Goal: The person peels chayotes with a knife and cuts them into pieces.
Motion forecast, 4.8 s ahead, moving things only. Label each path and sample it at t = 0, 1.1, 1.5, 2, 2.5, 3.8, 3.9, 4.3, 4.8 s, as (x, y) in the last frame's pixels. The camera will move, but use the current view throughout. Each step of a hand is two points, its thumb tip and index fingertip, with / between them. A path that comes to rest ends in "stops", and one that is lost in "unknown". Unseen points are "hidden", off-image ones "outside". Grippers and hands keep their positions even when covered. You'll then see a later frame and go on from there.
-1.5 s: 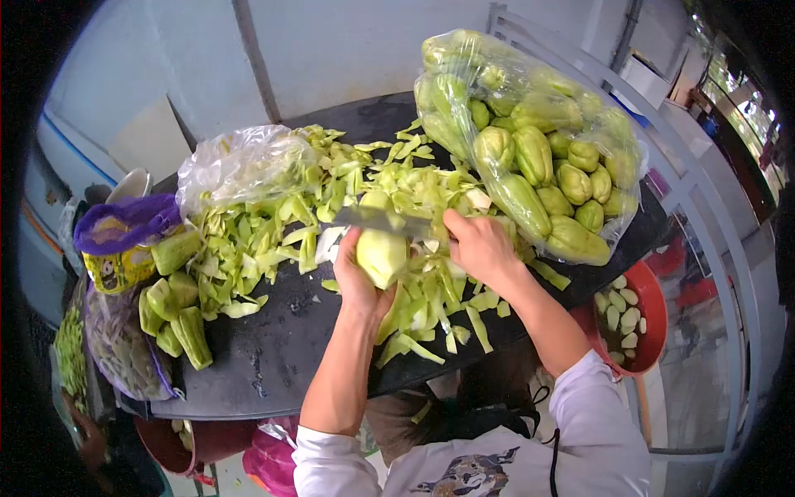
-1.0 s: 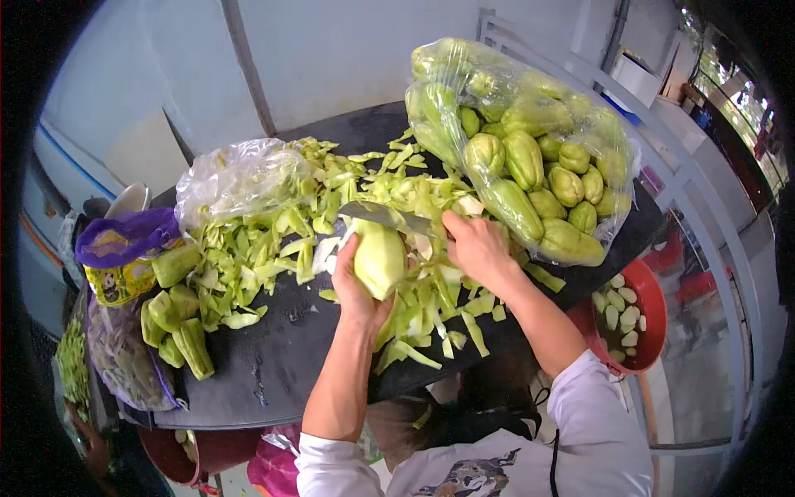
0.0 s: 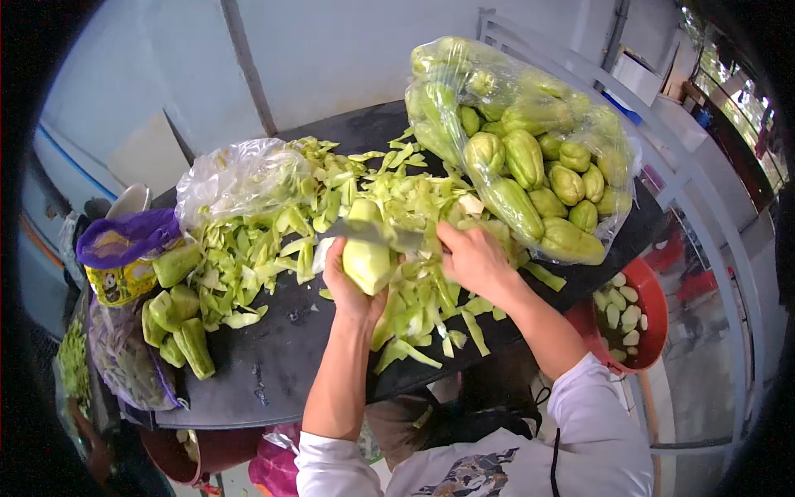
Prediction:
partly peeled pale green chayote: (366, 248) (385, 256) (379, 257) (373, 249) (367, 246) (344, 215) (355, 220) (373, 239) (376, 236)
large kitchen knife: (390, 236) (407, 214) (392, 233) (411, 211) (417, 190) (504, 210) (453, 215) (358, 272) (384, 261)
left hand: (337, 236)/(368, 219) (355, 238)/(386, 225) (348, 241)/(377, 225) (345, 236)/(377, 220) (342, 230)/(356, 223) (319, 198)/(341, 184) (327, 204)/(348, 194) (345, 225)/(376, 218) (348, 230)/(368, 220)
right hand: (447, 249)/(448, 241) (454, 238)/(452, 226) (439, 245)/(444, 233) (456, 234)/(456, 223) (457, 229)/(463, 225) (505, 244)/(519, 239) (486, 247)/(498, 243) (408, 266)/(420, 260) (430, 253)/(444, 248)

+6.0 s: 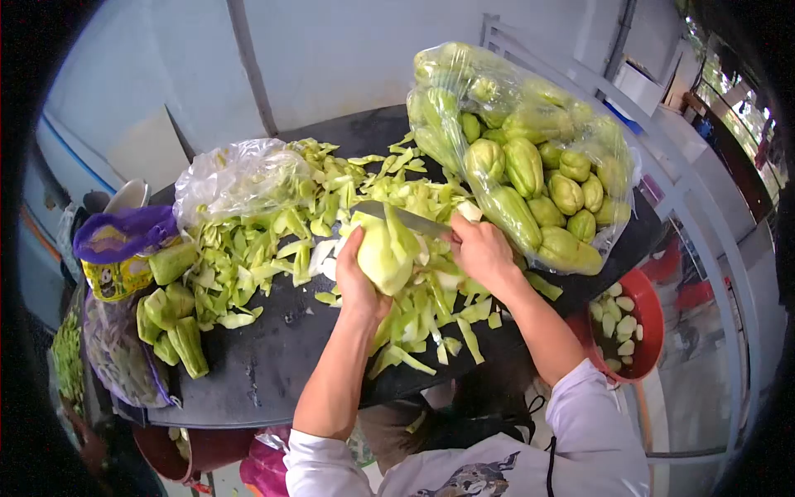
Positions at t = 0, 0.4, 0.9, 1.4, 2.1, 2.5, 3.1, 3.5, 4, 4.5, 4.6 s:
partly peeled pale green chayote: (384, 252) (362, 243) (362, 240) (381, 251) (362, 243) (364, 240) (368, 238) (379, 242) (384, 248) (384, 247) (375, 244)
large kitchen knife: (412, 221) (420, 202) (364, 271) (384, 256) (411, 212) (370, 277) (388, 264) (398, 257) (404, 238) (427, 206) (426, 207)
left hand: (357, 229)/(384, 220) (333, 230)/(356, 215) (333, 233)/(364, 219) (347, 238)/(372, 223) (333, 231)/(357, 217) (338, 230)/(373, 221) (341, 232)/(368, 222) (346, 234)/(374, 223) (361, 235)/(386, 226) (359, 232)/(389, 222) (349, 230)/(378, 218)
right hand: (457, 236)/(461, 232) (455, 237)/(458, 226) (415, 256)/(429, 255) (432, 251)/(441, 249) (451, 236)/(455, 229) (421, 261)/(434, 260) (435, 254)/(447, 252) (439, 253)/(448, 250) (448, 244)/(454, 241) (468, 226)/(469, 222) (469, 228)/(469, 223)

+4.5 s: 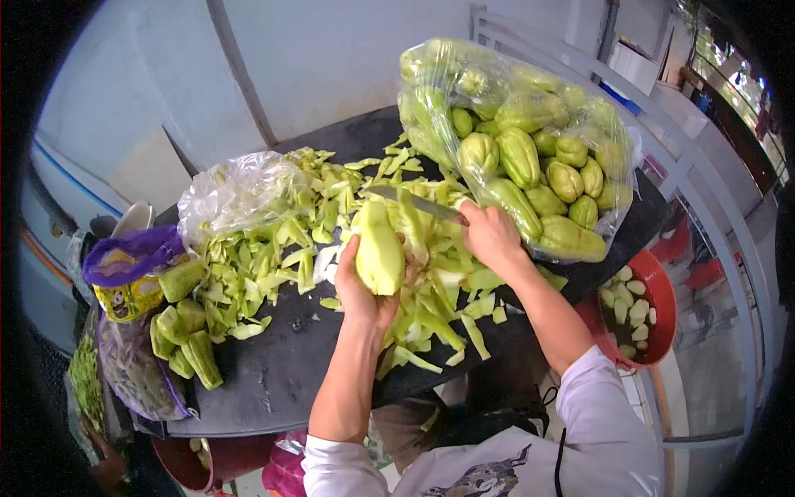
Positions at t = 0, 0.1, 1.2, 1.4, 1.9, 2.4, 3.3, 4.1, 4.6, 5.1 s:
partly peeled pale green chayote: (379, 250) (371, 248) (356, 250) (359, 250) (365, 242) (375, 253) (351, 246) (354, 248) (358, 250) (376, 251)
large kitchen knife: (422, 205) (421, 207) (373, 266) (381, 259) (376, 263) (397, 234) (369, 272) (374, 264) (385, 255) (384, 258)
left hand: (353, 237)/(382, 225) (343, 236)/(372, 222) (326, 241)/(354, 232) (330, 239)/(355, 231) (334, 239)/(362, 230) (343, 240)/(376, 232) (320, 241)/(354, 228) (327, 243)/(353, 233) (332, 243)/(352, 232) (350, 244)/(373, 231)
right hand: (465, 221)/(466, 218) (466, 224)/(465, 219) (415, 253)/(428, 250) (429, 252)/(437, 250) (426, 254)/(434, 251) (437, 242)/(448, 241) (424, 254)/(435, 253) (418, 254)/(428, 253) (430, 254)/(439, 247) (437, 251)/(443, 245)

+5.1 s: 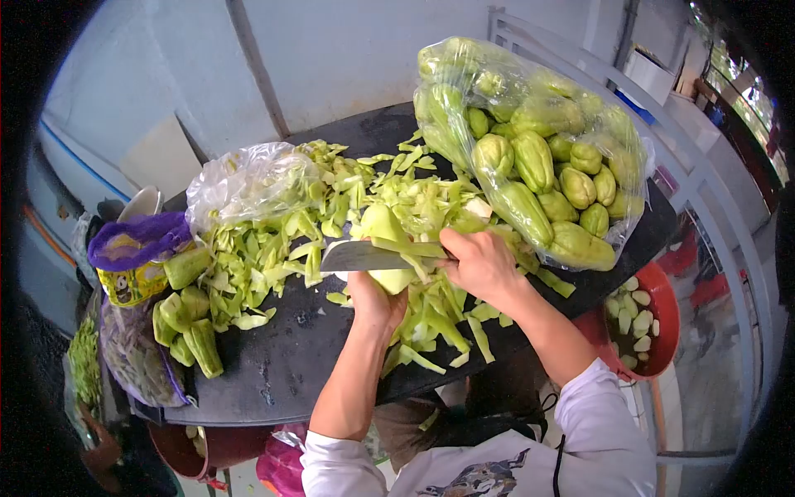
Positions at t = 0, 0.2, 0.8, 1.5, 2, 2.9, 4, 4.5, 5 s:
partly peeled pale green chayote: (386, 248) (388, 253) (384, 246) (374, 246) (365, 246) (385, 248) (369, 247) (372, 240) (375, 250)
large kitchen knife: (394, 256) (406, 232) (392, 261) (416, 213) (368, 281) (394, 254) (403, 235) (380, 263) (414, 227)
left hand: (361, 240)/(385, 228) (359, 239)/(387, 227) (357, 240)/(383, 228) (346, 233)/(375, 217) (338, 238)/(383, 228) (356, 241)/(385, 225) (342, 236)/(363, 219) stops
right hand: (447, 252)/(454, 246) (452, 245)/(459, 238) (445, 261)/(455, 253) (462, 236)/(464, 226) (423, 265)/(434, 260) (443, 256)/(456, 246) (452, 243)/(459, 238) (427, 254)/(439, 252) (458, 239)/(463, 236)

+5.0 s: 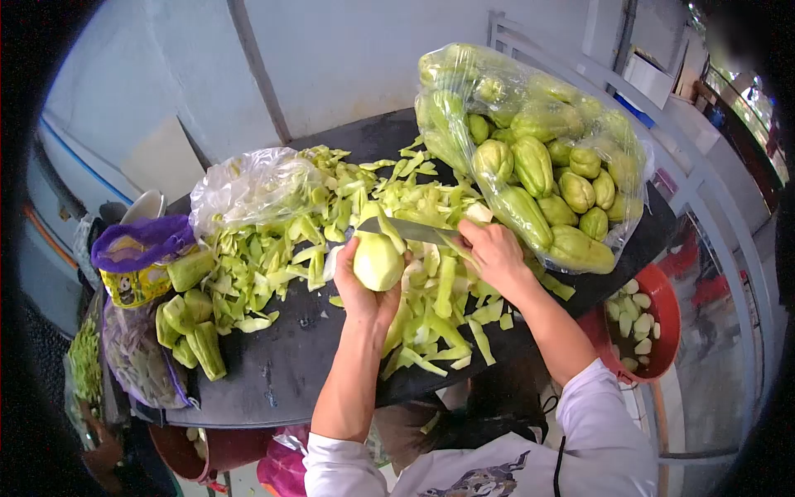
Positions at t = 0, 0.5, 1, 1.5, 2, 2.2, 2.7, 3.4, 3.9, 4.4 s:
large kitchen knife: (416, 231) (419, 211) (406, 232) (390, 275) (393, 265) (406, 247) (398, 255) (430, 204) (424, 208) (402, 282)
left hand: (348, 240)/(371, 226) (355, 242)/(386, 225) (340, 239)/(366, 223) (351, 237)/(380, 230) (353, 240)/(381, 231) (353, 241)/(378, 229) (365, 248)/(392, 236) (344, 236)/(379, 218) (352, 234)/(387, 222) (343, 237)/(375, 227)
right hand: (459, 243)/(464, 240) (463, 237)/(468, 225) (448, 242)/(459, 236) (430, 255)/(444, 254) (435, 254)/(448, 249) (441, 247)/(456, 243) (440, 246)/(458, 242) (470, 231)/(475, 223) (465, 232)/(476, 226) (444, 255)/(457, 256)

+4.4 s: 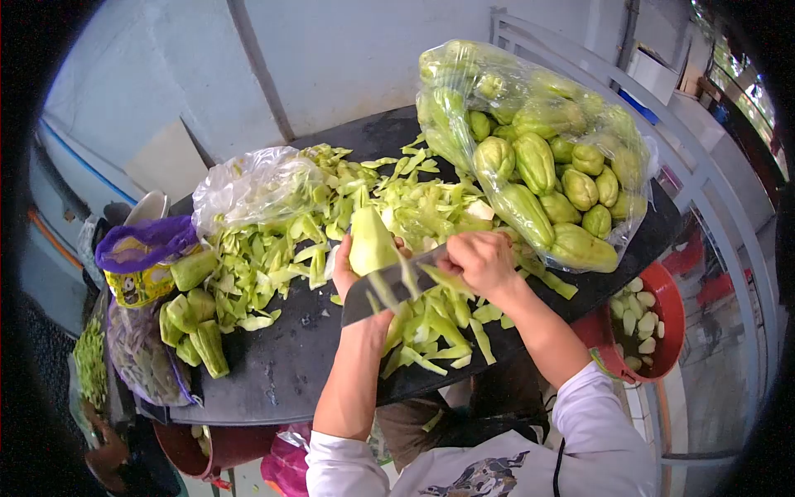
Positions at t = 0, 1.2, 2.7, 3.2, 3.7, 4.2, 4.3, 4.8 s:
partly peeled pale green chayote: (373, 245) (375, 247) (386, 252) (387, 257) (377, 249) (373, 248) (371, 246) (376, 257)
large kitchen knife: (401, 281) (390, 271) (404, 264) (406, 243) (428, 208) (387, 289) (391, 274) (407, 239)
right hand: (444, 254)/(457, 255) (430, 258)/(446, 253) (443, 250)/(463, 249) (444, 237)/(460, 235) (466, 230)/(473, 223) (432, 256)/(446, 259) (435, 250)/(451, 251) (441, 238)/(457, 238)

